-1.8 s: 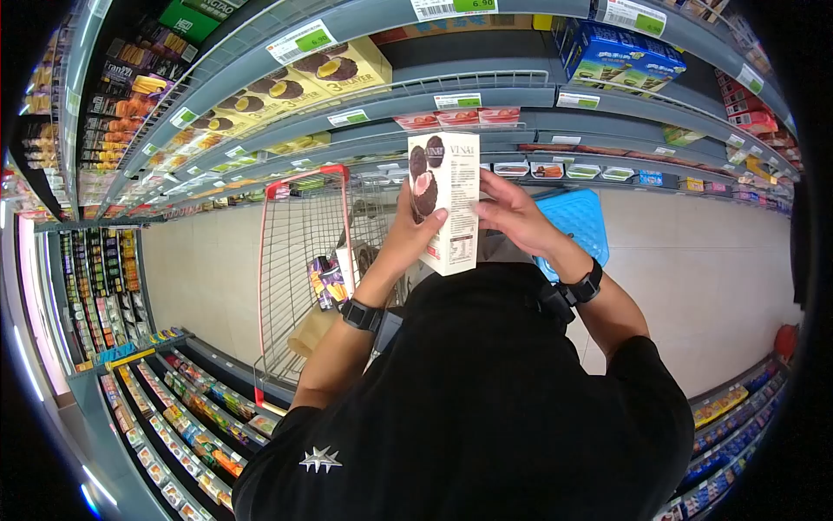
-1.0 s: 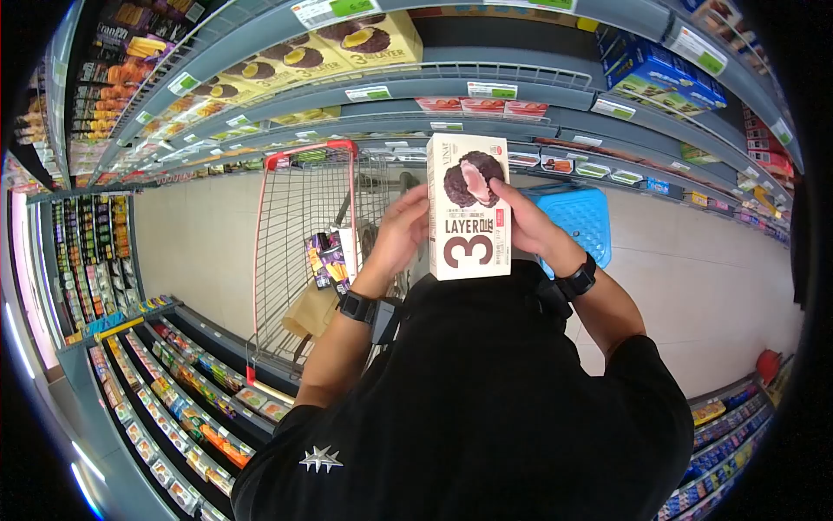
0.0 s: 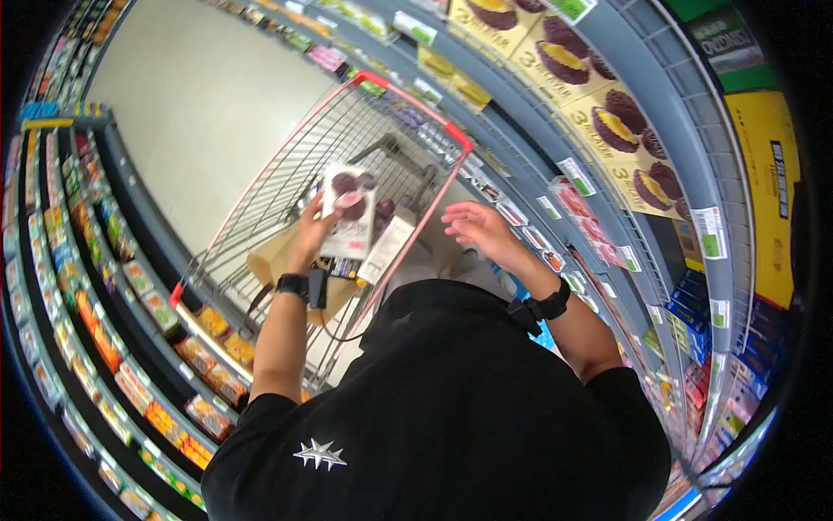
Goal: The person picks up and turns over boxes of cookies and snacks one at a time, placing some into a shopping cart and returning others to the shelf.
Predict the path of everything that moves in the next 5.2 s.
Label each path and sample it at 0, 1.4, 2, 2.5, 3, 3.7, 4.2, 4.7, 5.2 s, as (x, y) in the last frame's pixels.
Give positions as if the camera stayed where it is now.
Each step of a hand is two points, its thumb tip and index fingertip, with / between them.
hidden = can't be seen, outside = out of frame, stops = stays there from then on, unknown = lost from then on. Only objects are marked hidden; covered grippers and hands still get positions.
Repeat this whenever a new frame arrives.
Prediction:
white 3-layer cookie box with pink filling picture: (348, 211) (293, 189) stops
yellow 3-layer cookie box: (653, 186) (630, 324) (586, 339) (565, 344) (557, 351) (556, 351) (568, 327) (544, 314) (478, 255)
left hand: (339, 213)/(325, 193) (596, 323)/(640, 288) (622, 317)/(611, 318) (594, 317)/(585, 322) (584, 331)/(577, 332) (582, 331)/(579, 334) (581, 342)/(572, 286) (542, 293)/(546, 284) (480, 264)/(481, 244)
right hand: (455, 224)/(446, 209) (624, 335)/(656, 313) (618, 335)/(599, 318) (602, 340)/(583, 326) (596, 348)/(570, 333) (597, 350)/(572, 336) (589, 354)/(592, 324) (579, 336)/(565, 308) (502, 268)/(508, 235)

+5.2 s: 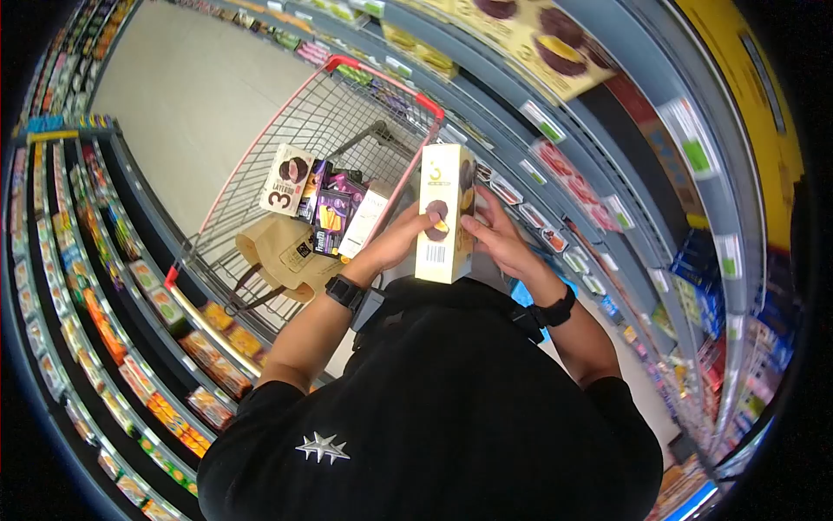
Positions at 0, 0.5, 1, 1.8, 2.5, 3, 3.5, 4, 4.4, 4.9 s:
yellow 3-layer cookie box: (445, 212) (313, 187) (301, 175) stops
yellow 3-layer cookie box: (562, 55) (562, 55) (566, 66) (591, 238) (399, 214) (283, 212) (312, 233) (325, 219) (316, 194) (308, 202)
left hand: (439, 214)/(447, 200) (297, 184)/(289, 169) (300, 171)/(289, 159) (545, 260)/(589, 195) (357, 241)/(362, 180) (252, 232)/(235, 184) (277, 214)/(287, 202) (292, 197)/(309, 192) (309, 209)/(304, 177) (288, 210)/(285, 182)
right hand: (465, 219)/(476, 190) (454, 111)/(458, 95) (586, 84)/(603, 69) (585, 261)/(619, 221) (418, 232)/(425, 181) (326, 243)/(328, 183) (303, 210)/(309, 205) (326, 187)/(315, 203) (326, 211)/(332, 177) (316, 205)/(335, 179)

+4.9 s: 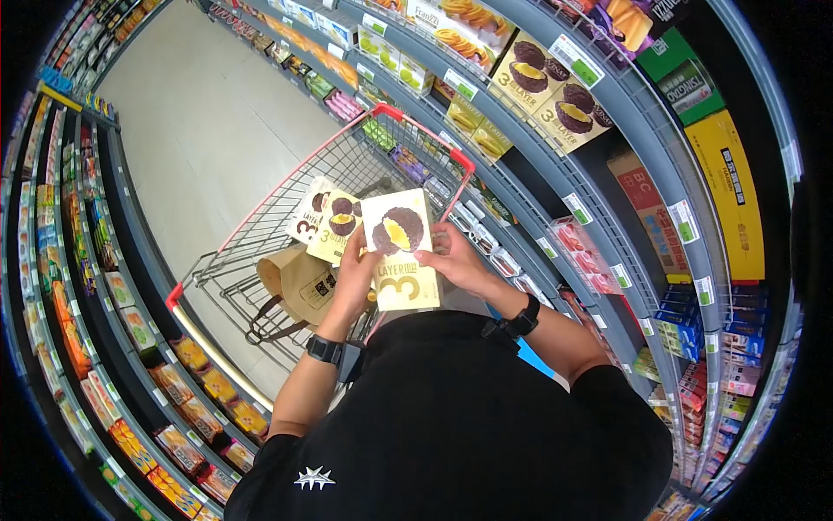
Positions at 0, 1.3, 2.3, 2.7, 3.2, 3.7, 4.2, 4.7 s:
yellow 3-layer cookie box: (401, 249) (348, 243) stops
yellow 3-layer cookie box: (571, 116) (571, 116) (597, 161) (556, 230) (467, 236) (434, 251) (457, 250) (404, 241)
left hand: (379, 253)/(371, 225) (345, 238)/(334, 220) (394, 241)/(398, 225) (477, 244)/(491, 200) (442, 267)/(449, 212) (399, 208)/(399, 200) (424, 207)/(429, 210) (401, 250)/(379, 219)
right hand: (417, 252)/(426, 232) (580, 176)/(596, 156) (596, 185)/(615, 168) (557, 251)/(581, 214) (482, 263)/(484, 219) (457, 222)/(433, 228) (478, 224)/(456, 231) (412, 243)/(410, 220)

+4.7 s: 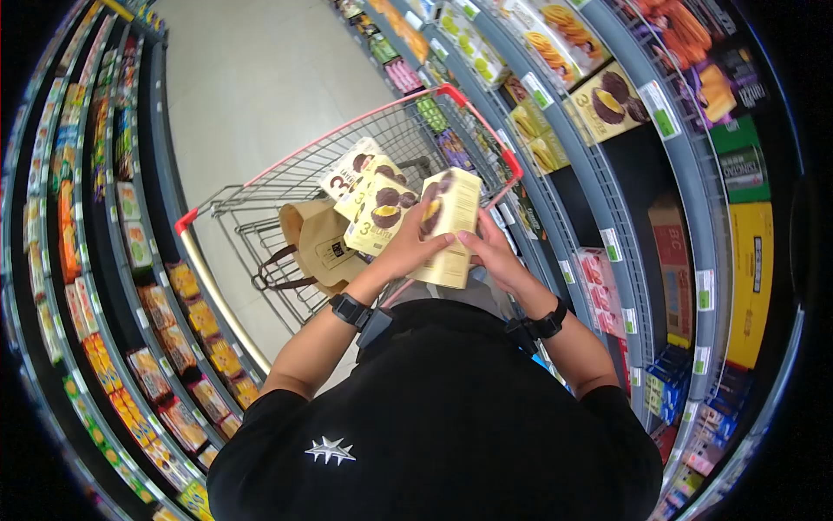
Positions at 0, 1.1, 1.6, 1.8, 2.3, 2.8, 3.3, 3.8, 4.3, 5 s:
yellow 3-layer cookie box: (445, 227) (414, 214) (405, 222) stops
yellow 3-layer cookie box: (608, 103) (608, 103) (605, 107) (601, 105) (590, 140) (515, 282) (519, 308) (521, 308) (517, 275) (460, 227)
left hand: (443, 235)/(427, 198) (405, 221)/(399, 192) (422, 222)/(432, 202) (415, 233)/(425, 214) (412, 239)/(422, 221) (541, 287)/(555, 245) (582, 286)/(575, 290) (591, 299)/(576, 302) (574, 294)/(574, 262) (460, 230)/(442, 212)
right hand: (460, 232)/(461, 208) (501, 227)/(498, 197) (629, 127)/(647, 122) (627, 120)/(644, 118) (603, 165)/(627, 140) (556, 312)/(561, 268) (601, 333)/(585, 321) (606, 344)/(593, 332) (592, 306)/(587, 289) (484, 229)/(482, 219)

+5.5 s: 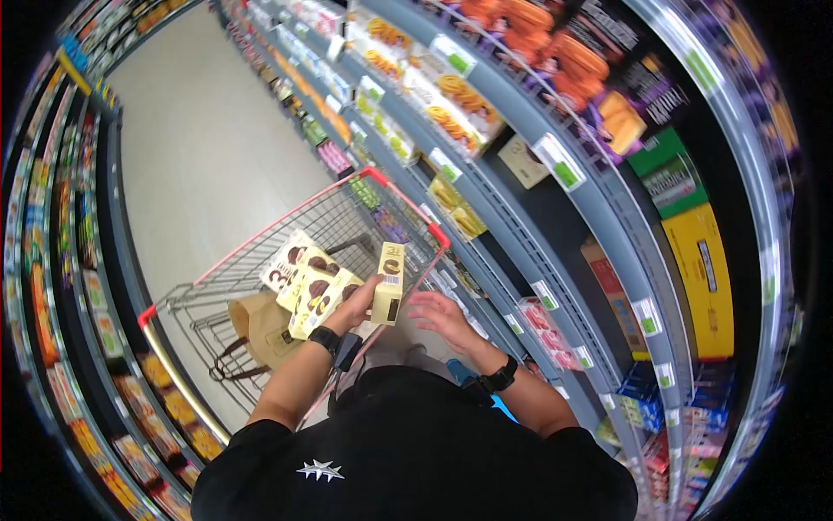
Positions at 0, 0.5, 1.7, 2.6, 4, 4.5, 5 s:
yellow 3-layer cookie box: (338, 298) (338, 298) (321, 277) (284, 196) stops
yellow 3-layer cookie box: (388, 283) (324, 179) stops
purple and black Franzzi cookie box: (634, 112) (634, 112) (638, 116) (491, 198) (373, 232) (384, 238) (384, 198)
wire shopping cart with red trim: (297, 297) (318, 295) (262, 212) stops
left hand: (379, 276)/(391, 287) (436, 296)/(434, 285) (312, 278)/(289, 256) (303, 201)/(300, 170) (355, 186)/(367, 184) (357, 194)/(376, 207) (369, 206)/(359, 162)
right hand: (419, 309)/(413, 297) (540, 314)/(541, 297) (663, 102)/(681, 96) (484, 201)/(506, 148) (404, 214)/(400, 201) (423, 223)/(407, 210) (376, 238)/(396, 201)

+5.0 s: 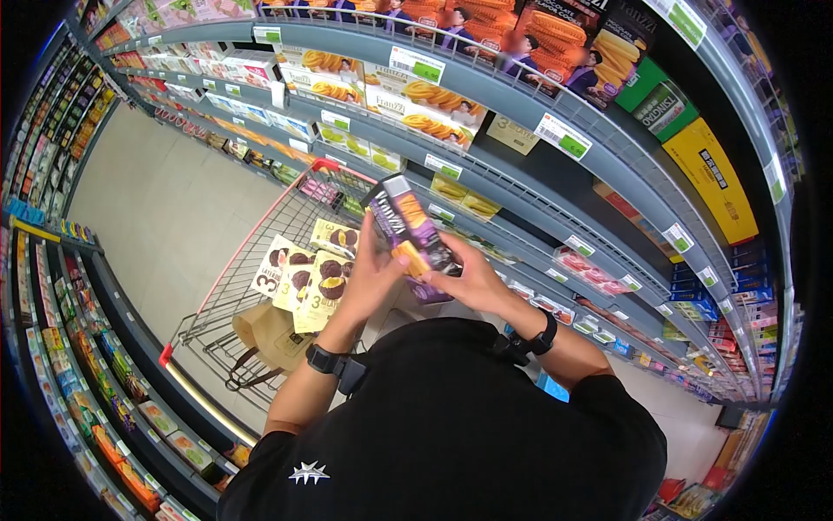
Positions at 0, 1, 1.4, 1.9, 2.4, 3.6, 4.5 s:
purple and black Franzzi cookie box: (413, 238) (394, 273) (404, 238) (387, 223) (361, 239) (372, 240) (372, 240)
purple and black Franzzi cookie box: (616, 55) (616, 55) (616, 55) (616, 55) (616, 55) (621, 60) (515, 299)
wire shopping cart with red trim: (286, 293) (286, 293) (286, 293) (286, 293) (286, 293) (294, 287) (328, 279)
left hand: (405, 254)/(370, 212) (344, 271)/(337, 227) (372, 289)/(354, 271) (361, 255)/(353, 230) (356, 227)/(351, 227) (388, 292)/(379, 266) (384, 310)/(386, 288)
right hand: (424, 281)/(425, 235) (452, 234)/(436, 210) (453, 225)/(447, 206) (484, 221)/(481, 199) (627, 175)/(624, 153) (623, 69)/(628, 54) (542, 288)/(546, 251)

